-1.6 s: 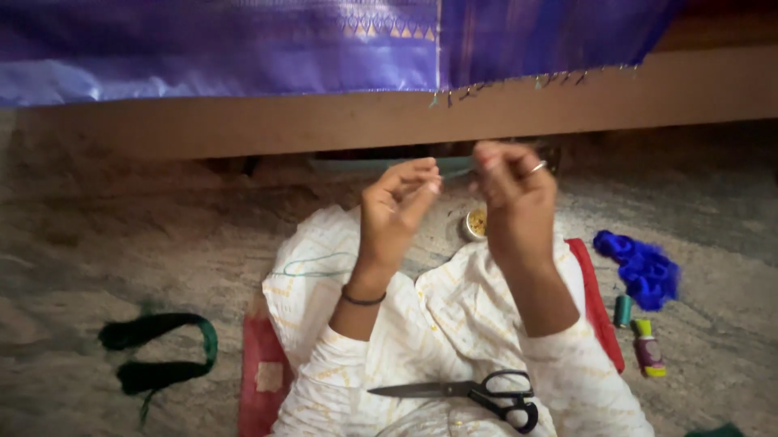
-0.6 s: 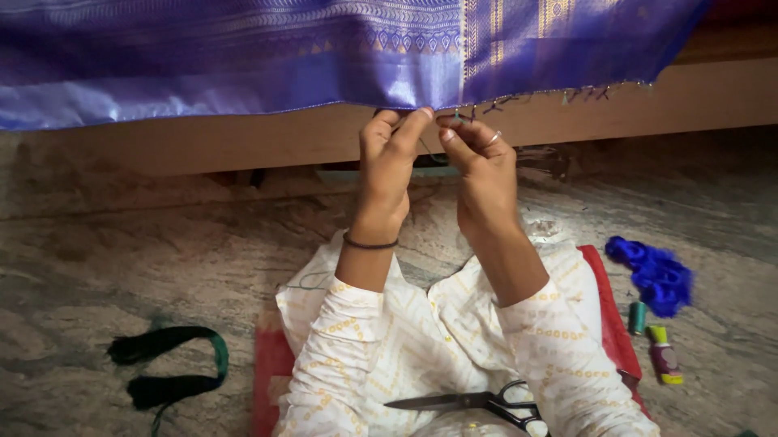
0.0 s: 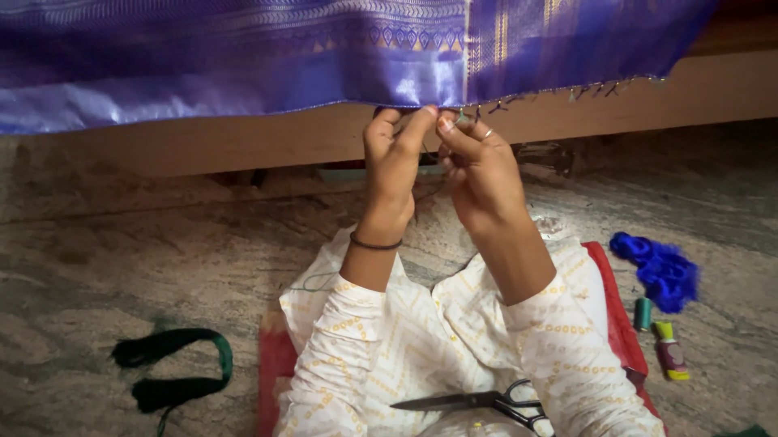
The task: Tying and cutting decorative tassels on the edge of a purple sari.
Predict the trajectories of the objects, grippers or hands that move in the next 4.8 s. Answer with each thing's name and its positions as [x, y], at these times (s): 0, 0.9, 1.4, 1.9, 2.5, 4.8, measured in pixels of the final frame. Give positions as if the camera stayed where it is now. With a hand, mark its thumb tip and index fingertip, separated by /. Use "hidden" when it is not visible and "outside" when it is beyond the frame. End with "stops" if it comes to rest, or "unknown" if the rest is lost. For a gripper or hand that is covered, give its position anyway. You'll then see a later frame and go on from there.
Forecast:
green thread with needle: [438, 124] [444, 128] [445, 127] [446, 129] [456, 107] [481, 178]
left hand: [427, 112]/[429, 115] [437, 111]/[441, 118] [437, 110]/[443, 111] [439, 110]/[442, 111] [443, 114]/[447, 108] [428, 134]/[428, 129]
right hand: [446, 122]/[447, 120] [455, 135]/[455, 128] [453, 135]/[454, 124] [454, 134]/[455, 127] [463, 103]/[468, 97] unknown

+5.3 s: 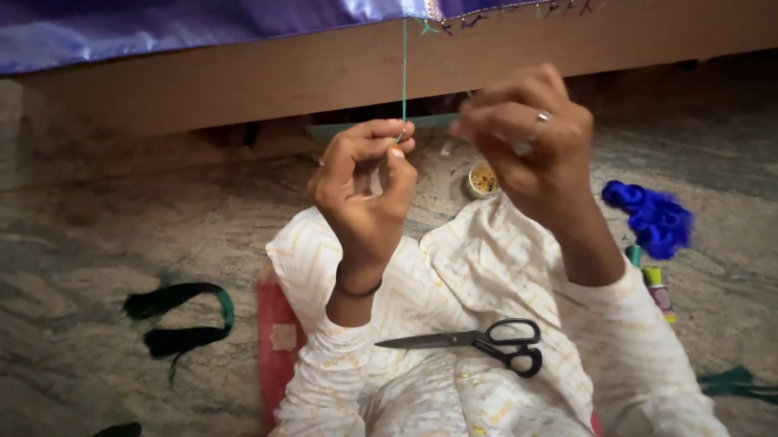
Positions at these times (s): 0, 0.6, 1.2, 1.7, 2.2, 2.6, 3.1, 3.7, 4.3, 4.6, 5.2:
green thread with needle: [404, 103] [400, 105] [402, 152] [420, 137] [415, 141] [404, 56] [400, 47] [395, 38] [420, 44] [412, 35] [392, 59]
left hand: [400, 147]/[392, 147] [388, 160]/[377, 157] [356, 151]/[354, 147] [369, 143]/[369, 141] [398, 62]/[400, 58] [395, 62]/[401, 60] [382, 51]/[386, 61] [388, 2]/[400, 47] [411, 35]/[411, 31] [402, 29]/[411, 31] [378, 64]/[375, 68]
right hand: [468, 125]/[470, 115] [414, 119]/[407, 115] [581, 284]/[578, 272] [573, 206]/[575, 190] [467, 284]/[463, 283] [423, 62]/[416, 54] [413, 47]/[412, 38] [398, 60]/[384, 44] [431, 33]/[430, 22] [416, 42]/[414, 32] [425, 60]/[418, 63]

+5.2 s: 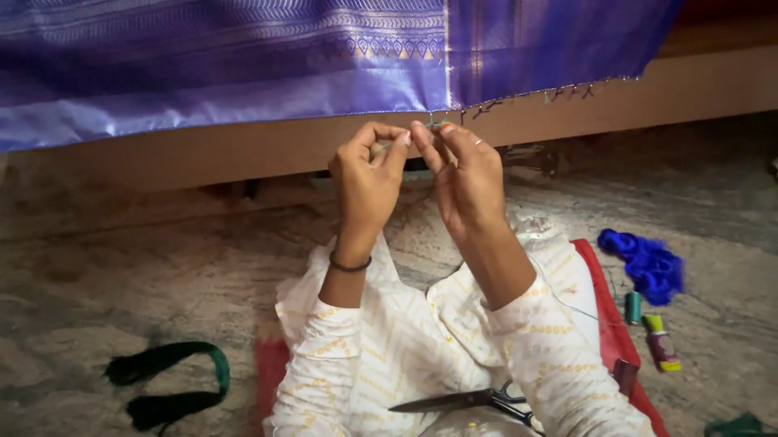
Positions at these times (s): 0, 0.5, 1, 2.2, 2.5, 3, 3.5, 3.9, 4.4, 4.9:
black-handled scissors: [479, 398] [479, 398] [479, 398] [479, 398] [479, 398] [479, 398] [492, 394] [492, 379] [536, 182] [538, 173]
green thread with needle: [419, 129] [432, 126] [431, 118] [428, 136] [412, 133] [424, 142] [423, 189] [428, 190] [426, 196] [438, 196]
left hand: [406, 134]/[403, 137] [416, 123]/[418, 142] [430, 78]/[439, 122] [412, 146]/[411, 135] [399, 138]/[399, 137] [414, 141]/[415, 138] [425, 119]/[429, 117] [420, 120]/[420, 120] [419, 128]/[422, 126] [416, 130]/[417, 128]
right hand: [451, 130]/[443, 132] [451, 137]/[449, 136] [437, 136]/[435, 129] [439, 142]/[442, 138] [448, 128]/[440, 137] [447, 121]/[438, 128] [549, 400]/[535, 374] [553, 394]/[533, 384] [541, 242]/[577, 232] [546, 227]/[583, 221]

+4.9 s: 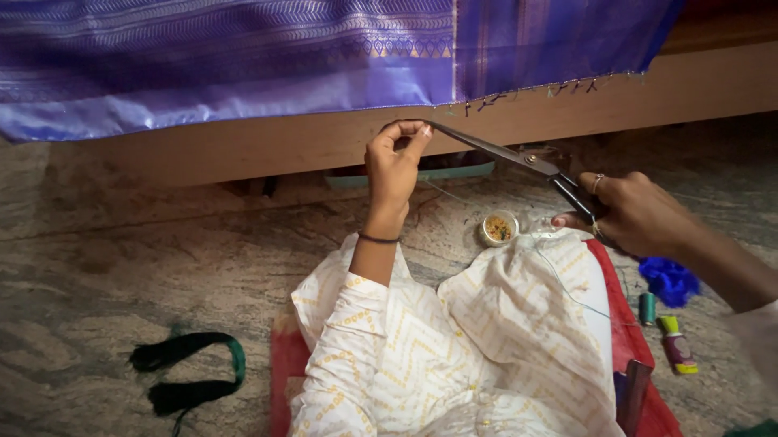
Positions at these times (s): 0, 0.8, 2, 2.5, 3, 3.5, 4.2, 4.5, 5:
black-handled scissors: [547, 170] [486, 393] [487, 385] stops
green thread with needle: [447, 194] [446, 189] [424, 279] [496, 266] [430, 271] [434, 267] [502, 191] [489, 191] [468, 185]
left hand: [427, 129]/[428, 127] [434, 117]/[427, 125] [142, 226]/[139, 225] [346, 227]/[346, 227] [491, 218]/[483, 211] [494, 230]/[487, 219] [485, 183]/[505, 183] [472, 184]/[488, 183] [455, 184]/[466, 179]
right hand: [555, 226]/[592, 220] [529, 428]/[522, 396] [695, 307]/[688, 307] [676, 280]/[687, 286] [619, 284]/[620, 281] [600, 265]/[601, 263] [512, 206]/[516, 195] [496, 204]/[500, 193] [472, 193]/[475, 184]

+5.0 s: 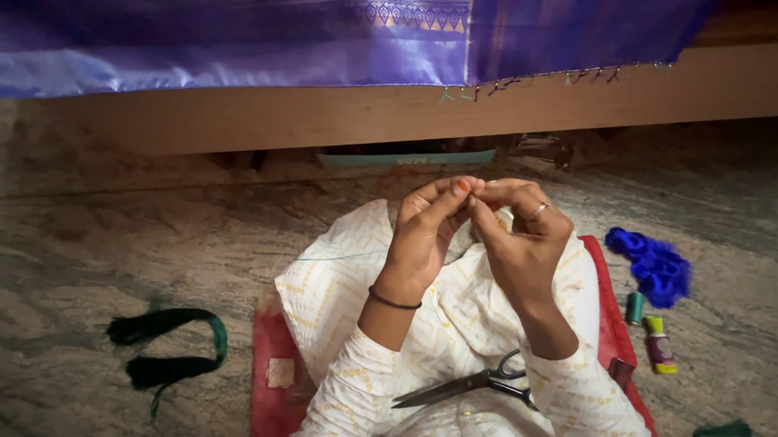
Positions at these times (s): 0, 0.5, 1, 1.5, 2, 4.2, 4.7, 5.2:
green thread with needle: [472, 192] [445, 176] [436, 153] [403, 149] [401, 152] [464, 173] [410, 154] [413, 181]
left hand: [457, 189]/[469, 185] [436, 176]/[434, 168] [406, 133]/[407, 127] [404, 103]/[406, 100] [401, 103]/[407, 108] [390, 106]/[394, 101] [403, 199]/[400, 199] [400, 231]/[392, 232]
right hand: [476, 202]/[479, 192] [456, 181]/[454, 169] [484, 135]/[483, 131] [426, 118]/[426, 104] [421, 120]/[419, 111] unknown

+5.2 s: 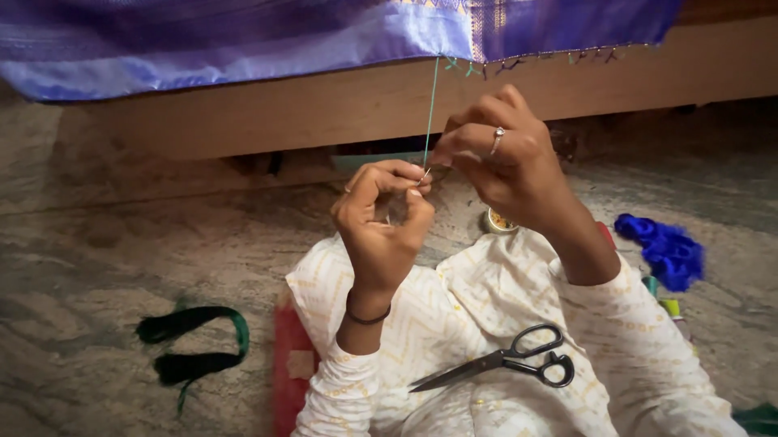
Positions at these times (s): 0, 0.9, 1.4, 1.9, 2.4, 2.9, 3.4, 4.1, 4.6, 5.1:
green thread with needle: [428, 143] [408, 158] [382, 158] [413, 177] [413, 97] [423, 87] [421, 168] [431, 154] [412, 160] [404, 110]
left hand: [418, 190]/[410, 189] [305, 165]/[302, 161] [306, 182]/[307, 179] [409, 98]/[412, 92] [405, 107]/[410, 104] [403, 97]/[405, 101] [430, 25]/[428, 78] [428, 67]/[427, 61] [413, 64]/[420, 68] [390, 112]/[388, 114]
right hand: [449, 161]/[439, 156] [602, 306]/[592, 305] [493, 169]/[493, 141] [437, 302]/[427, 294] [416, 100]/[407, 100] [429, 91]/[429, 87] [427, 105]/[420, 87] [454, 75]/[453, 64] [426, 78]/[422, 62] [422, 106]/[420, 104]

